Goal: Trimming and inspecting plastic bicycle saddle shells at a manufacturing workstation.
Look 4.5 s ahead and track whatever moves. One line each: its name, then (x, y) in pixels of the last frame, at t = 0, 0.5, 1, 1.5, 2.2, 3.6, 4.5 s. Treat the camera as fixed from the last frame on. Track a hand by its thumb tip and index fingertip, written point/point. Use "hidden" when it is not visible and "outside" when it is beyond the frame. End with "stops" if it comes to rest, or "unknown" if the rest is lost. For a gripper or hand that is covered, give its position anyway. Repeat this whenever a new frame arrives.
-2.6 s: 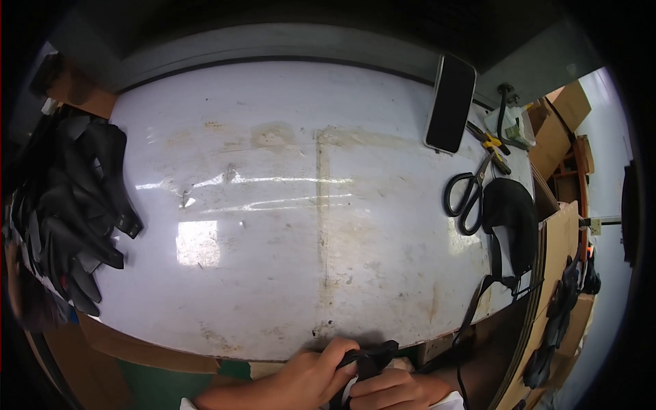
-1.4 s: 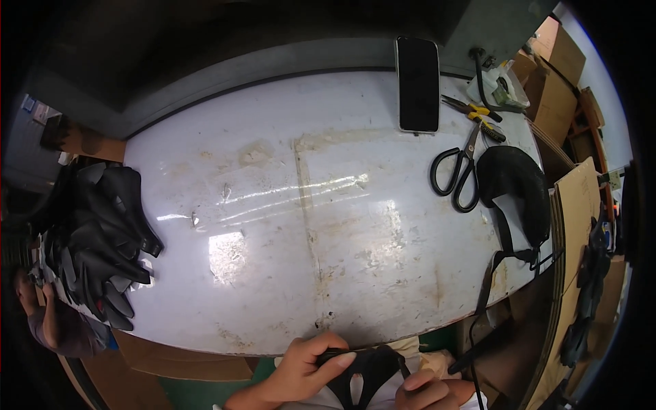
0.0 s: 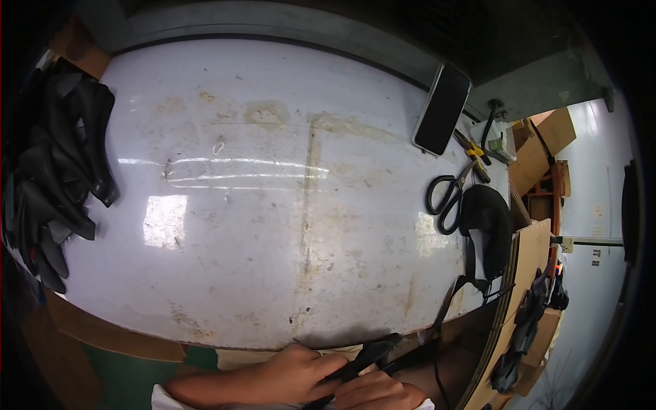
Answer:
black plastic saddle shell: (364, 361) (366, 362) (366, 367) (367, 357) (370, 352) (346, 347) (344, 347)
trimming knife with tan handle: hidden hidden hidden (449, 361) (417, 396) (372, 396) (366, 375)
left hand: (346, 387)/(348, 364) (346, 387)/(334, 376) (340, 386)/(339, 374) (359, 390)/(365, 366) (356, 388)/(369, 362) (352, 382)/(355, 345) (348, 385)/(349, 347)
right hand: outside outside outside (391, 386)/(385, 355) (369, 383)/(397, 358) outside outside

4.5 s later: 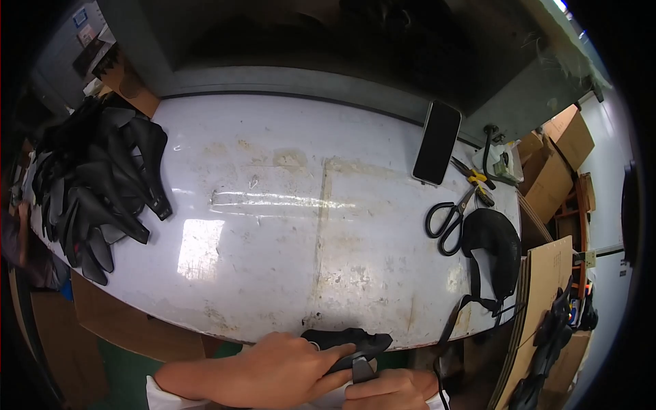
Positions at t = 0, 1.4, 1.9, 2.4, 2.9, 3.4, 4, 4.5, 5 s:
black plastic saddle shell: (346, 345) (365, 345) (384, 326) (393, 316) (372, 348) (366, 355) (331, 362) (333, 366) (329, 371)
trimming knife with tan handle: (363, 372) (336, 398) (338, 399) (344, 401) (408, 386) (439, 380) (345, 376) (338, 363) (346, 365)
left hand: (345, 379)/(352, 347) (325, 407)/(338, 367) (353, 384)/(358, 346) (363, 383)/(368, 338) (328, 398)/(339, 363) (316, 404)/(332, 374) (348, 363)/(354, 347) (349, 370)/(355, 350) (342, 374)/(354, 354)
right hand: outside outside outside outside outside outside/(437, 409) outside outside/(362, 409) outside

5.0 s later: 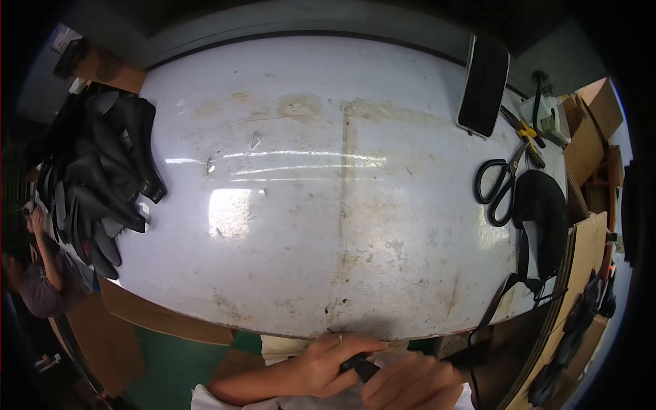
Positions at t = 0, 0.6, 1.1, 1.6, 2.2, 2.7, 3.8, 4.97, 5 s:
black plastic saddle shell: (353, 363) (340, 367) (337, 368) (335, 368) (337, 363) (332, 365) (328, 380) (338, 315) (334, 322)
trimming knife with tan handle: (368, 372) (376, 363) (374, 366) (367, 371) (364, 365) (386, 380) (441, 257) stops
left hand: (366, 365)/(380, 344) (352, 368)/(372, 344) (358, 369)/(366, 348) (352, 365)/(367, 347) (354, 356)/(370, 338) (351, 358)/(366, 347) (131, 388)/(200, 407) (323, 351)/(334, 292) (292, 347)/(332, 294)
right hand: outside outside outside outside outside outside (364, 374)/(357, 349) (384, 357)/(394, 340) (386, 361)/(393, 344)

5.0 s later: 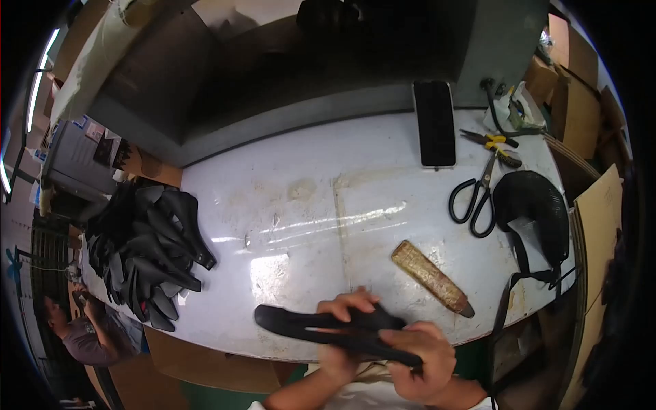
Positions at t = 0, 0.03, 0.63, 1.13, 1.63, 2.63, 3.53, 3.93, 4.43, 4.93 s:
black plastic saddle shell: (343, 330) (340, 334) (355, 350) (395, 291) hidden hidden hidden hidden hidden hidden
black plastic saddle shell: (159, 263) (159, 263) (159, 263) (159, 263) (159, 263) (159, 263) (252, 311) (274, 314) (370, 343) (247, 194)
black plastic saddle shell: hidden hidden hidden hidden hidden hidden (246, 322) (266, 324) (320, 311) (281, 343)
left hand: (331, 354)/(342, 316) (307, 351)/(341, 317) (356, 347)/(328, 329) (322, 311)/(305, 279) (182, 278)/(162, 249) (173, 324)/(150, 310) (202, 294)/(191, 274) (270, 328)/(276, 316) (296, 352)/(298, 331) (254, 369)/(263, 361)
right hand: (387, 362)/(392, 347) (386, 364)/(390, 349) (359, 370)/(371, 344) (488, 282)/(470, 279) (553, 288)/(562, 263) (297, 349)/(288, 331) (334, 315)/(328, 288) (380, 327)/(355, 291) (349, 346)/(359, 314) (263, 234)/(272, 223)

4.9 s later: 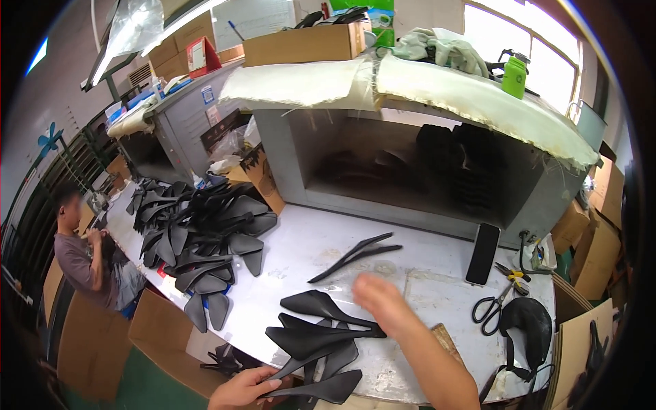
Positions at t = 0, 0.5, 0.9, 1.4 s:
black plastic saddle shell: (326, 317) (317, 333) (431, 267) (310, 262)
black plastic saddle shell: (313, 371) (308, 387) (277, 377) (285, 383)
left hand: (278, 384)/(286, 380) (271, 393)/(277, 393) (233, 376)/(243, 377) (231, 387)/(242, 385)
right hand: (360, 285)/(357, 281) (357, 360)/(353, 332) (436, 313)/(415, 315) (350, 347)/(343, 331)

